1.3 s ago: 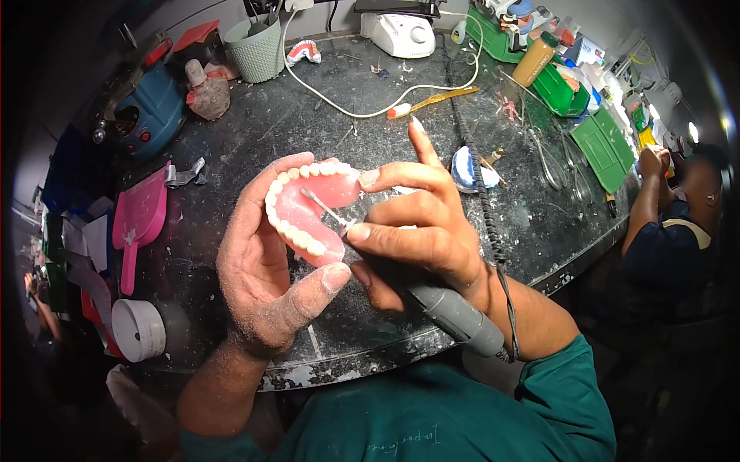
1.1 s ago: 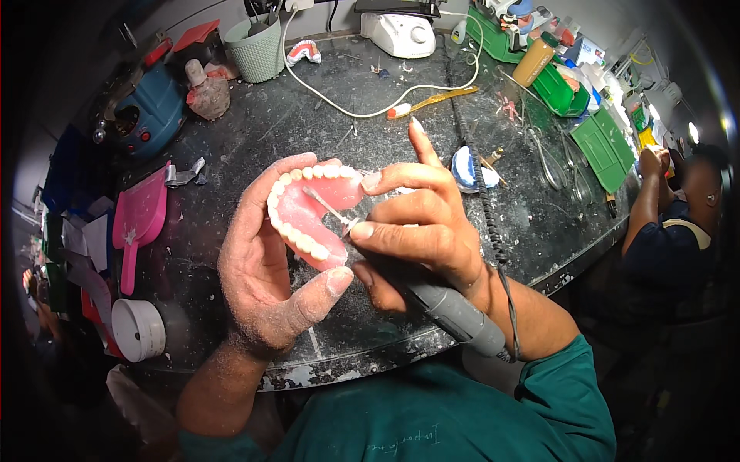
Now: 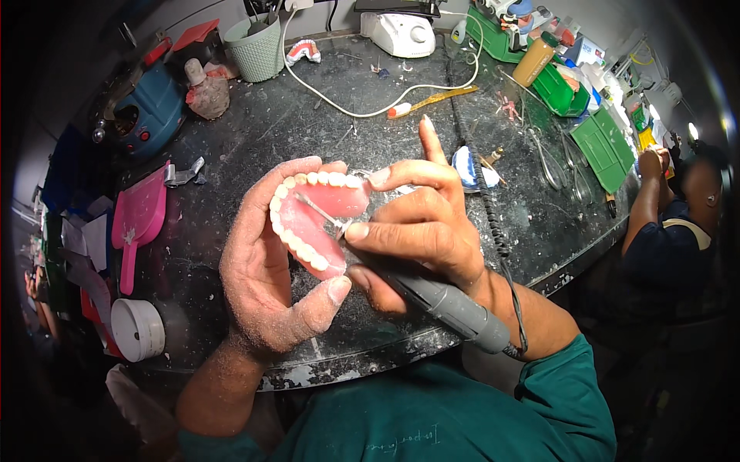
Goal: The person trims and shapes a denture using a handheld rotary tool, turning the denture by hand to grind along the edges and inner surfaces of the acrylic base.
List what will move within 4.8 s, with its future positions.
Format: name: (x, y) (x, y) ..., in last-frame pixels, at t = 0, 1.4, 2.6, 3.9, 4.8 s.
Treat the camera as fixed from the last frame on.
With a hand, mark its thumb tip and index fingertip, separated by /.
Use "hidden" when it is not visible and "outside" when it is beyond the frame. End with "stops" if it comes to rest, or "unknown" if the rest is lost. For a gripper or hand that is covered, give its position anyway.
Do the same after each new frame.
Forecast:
left hand: (343, 280)/(303, 155) (343, 282)/(306, 157) (338, 295)/(310, 159) stops
right hand: (349, 268)/(344, 239) (347, 278)/(342, 242) (349, 277)/(341, 249) (352, 299)/(340, 251) (355, 304)/(341, 253)

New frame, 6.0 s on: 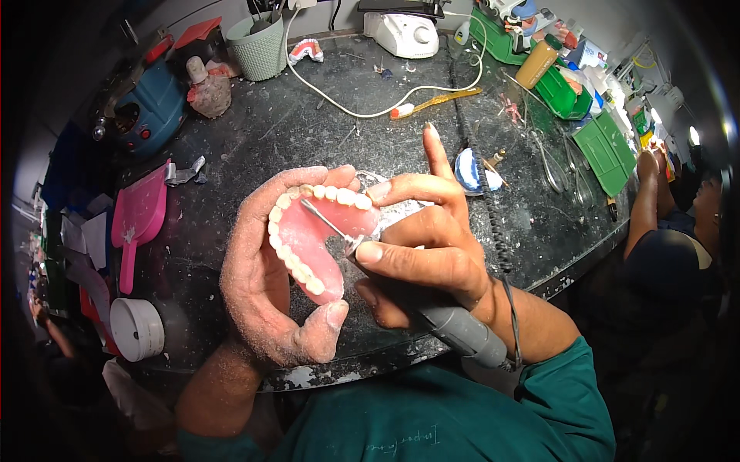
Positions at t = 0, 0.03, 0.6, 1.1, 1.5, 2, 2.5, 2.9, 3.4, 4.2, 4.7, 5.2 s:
pink acrylic denture with white teeth: (312, 232) (313, 232) (310, 229) (311, 230) (312, 230) (313, 235) (313, 234) (310, 231) (307, 228) (303, 233) stops
gray handheld rotary tool: (430, 312) (428, 311) (430, 313) (431, 313) (427, 312) (431, 312) (429, 309) (434, 311) (436, 309) (434, 316) (438, 316) (446, 311)
left hand: (355, 320)/(306, 161) (355, 318)/(307, 161) (351, 308)/(299, 159) (352, 310)/(303, 162) (352, 310)/(302, 161) (351, 316)/(305, 162) (338, 311)/(304, 165) (345, 316)/(301, 159) (349, 310)/(299, 158) (324, 326)/(299, 161) (309, 331)/(300, 161) (291, 319)/(306, 160)
right hand: (359, 308)/(344, 263) (359, 307)/(344, 260) (361, 318)/(350, 261) (357, 310)/(351, 259) (354, 304)/(349, 264) (355, 300)/(345, 266) (357, 308)/(344, 269) (363, 321)/(348, 265) (361, 318)/(350, 260) (353, 304)/(342, 282) (357, 314)/(351, 285) (362, 308)/(353, 282)

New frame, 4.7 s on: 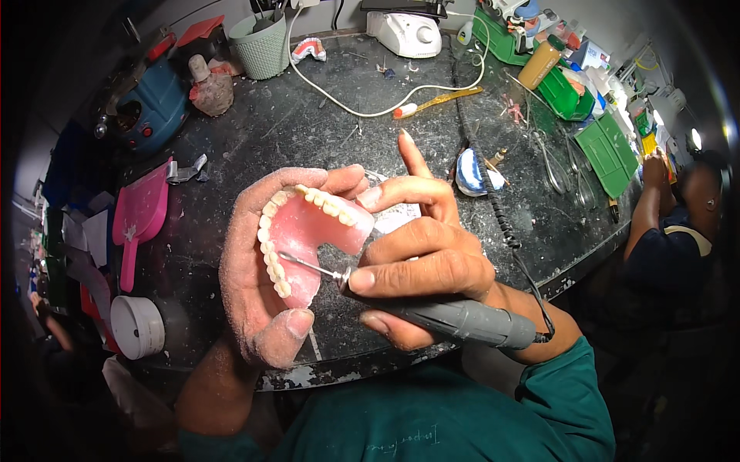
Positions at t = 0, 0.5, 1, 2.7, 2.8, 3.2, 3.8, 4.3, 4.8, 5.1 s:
pink acrylic denture with white teeth: (303, 234) (305, 230) (301, 233) (303, 234) (303, 232) (285, 219) (346, 153) (338, 161) (357, 210) (326, 185)
gray handheld rotary tool: (442, 315) (450, 310) (449, 320) (451, 315) (444, 312) (481, 297) (473, 222) (475, 218) (469, 231) (474, 231)
left hand: (314, 328)/(306, 159) (295, 316)/(312, 157) (281, 316)/(312, 160) (290, 312)/(309, 162) (290, 312)/(309, 162) (284, 290)/(296, 153) (313, 217)/(274, 132) (317, 227)/(276, 153) (317, 217)/(309, 158) (315, 221)/(277, 151)
right hand: (361, 312)/(356, 282) (366, 306)/(358, 280) (367, 313)/(363, 292) (368, 321)/(357, 298) (368, 317)/(357, 295) (444, 336)/(412, 280) (381, 204)/(401, 153) (385, 201)/(409, 140) (377, 202)/(405, 149) (371, 212)/(393, 146)

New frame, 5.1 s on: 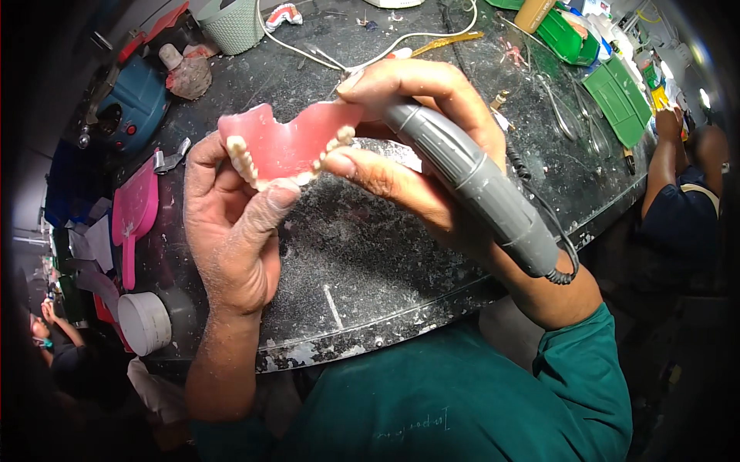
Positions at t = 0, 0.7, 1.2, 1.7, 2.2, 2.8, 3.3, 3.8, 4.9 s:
pink acrylic denture with white teeth: (287, 143) (290, 145) (292, 148) (291, 146) (285, 152) (275, 123) (279, 124) (288, 129) (259, 193)
gray handheld rotary tool: (467, 176) (488, 196) (468, 172) (484, 197) (470, 202) (461, 257) (432, 254) (428, 263) (437, 224)
left hand: (283, 185)/(239, 118) (235, 214)/(167, 161) (281, 206)/(209, 167) (256, 184)/(202, 134) (257, 191)/(207, 127) (263, 222)/(231, 153) (270, 218)/(244, 161) (295, 208)/(258, 175) (271, 215)/(245, 133)
right hand: (339, 165)/(352, 83) (351, 165)/(382, 111) (362, 155)/(387, 62) (347, 172)/(377, 112) (341, 185)/(365, 122) (361, 269)/(339, 203) (333, 223)/(320, 204) (345, 217)/(329, 204) (349, 200)/(333, 151)

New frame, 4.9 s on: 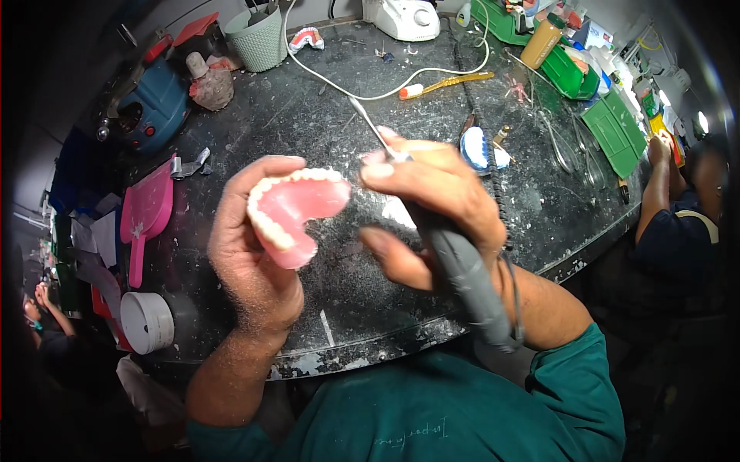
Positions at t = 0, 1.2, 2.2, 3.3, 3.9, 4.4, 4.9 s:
pink acrylic denture with white teeth: (293, 210) (279, 210) (277, 210) (278, 218) (273, 230) (259, 225) (263, 233)
gray handheld rotary tool: (449, 248) (434, 295) (432, 296) (438, 296) (455, 298) (462, 308) (452, 305)
left hand: (308, 231)/(279, 154) (290, 229)/(265, 158) (289, 227)/(260, 161) (301, 265)/(257, 163) (295, 292)/(265, 159) (267, 262)/(277, 147) (286, 228)/(278, 148)
right hand: (372, 224)/(370, 182) (356, 285)/(342, 243) (364, 297)/(339, 253) (362, 295)/(345, 248) (377, 265)/(373, 262) (389, 313)/(386, 284) (389, 317)/(384, 282)

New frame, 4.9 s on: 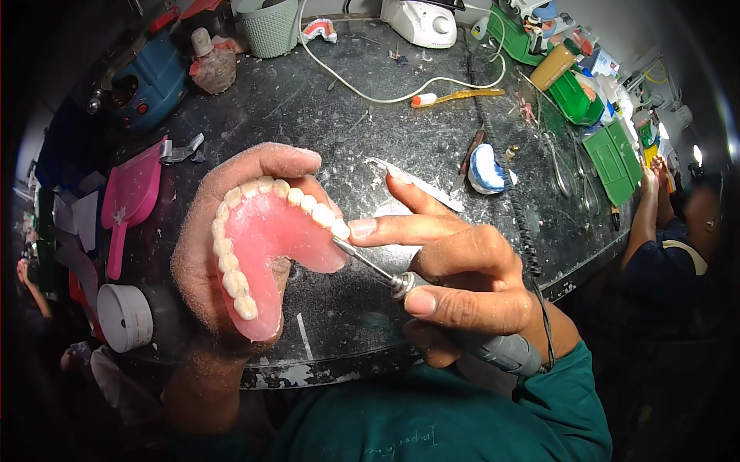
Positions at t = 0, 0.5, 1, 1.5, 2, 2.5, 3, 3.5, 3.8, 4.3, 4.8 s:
pink acrylic denture with white teeth: (267, 244) (264, 250) (270, 257) (279, 268) (290, 290) (293, 301) (290, 307) (297, 303) (291, 304) (279, 298) (296, 299)
left hand: (298, 243)/(289, 145) (297, 247)/(280, 151) (300, 280)/(279, 156) (319, 405)/(278, 178) (360, 371)/(294, 218) (370, 373)/(285, 226) (367, 379)/(282, 225) (371, 377)/(278, 226) (369, 377)/(290, 224) (336, 393)/(287, 209) (361, 391)/(294, 216)
right hand: (402, 342)/(409, 310) (392, 322)/(405, 312) (388, 331)/(404, 313) (393, 326)/(403, 315) unknown

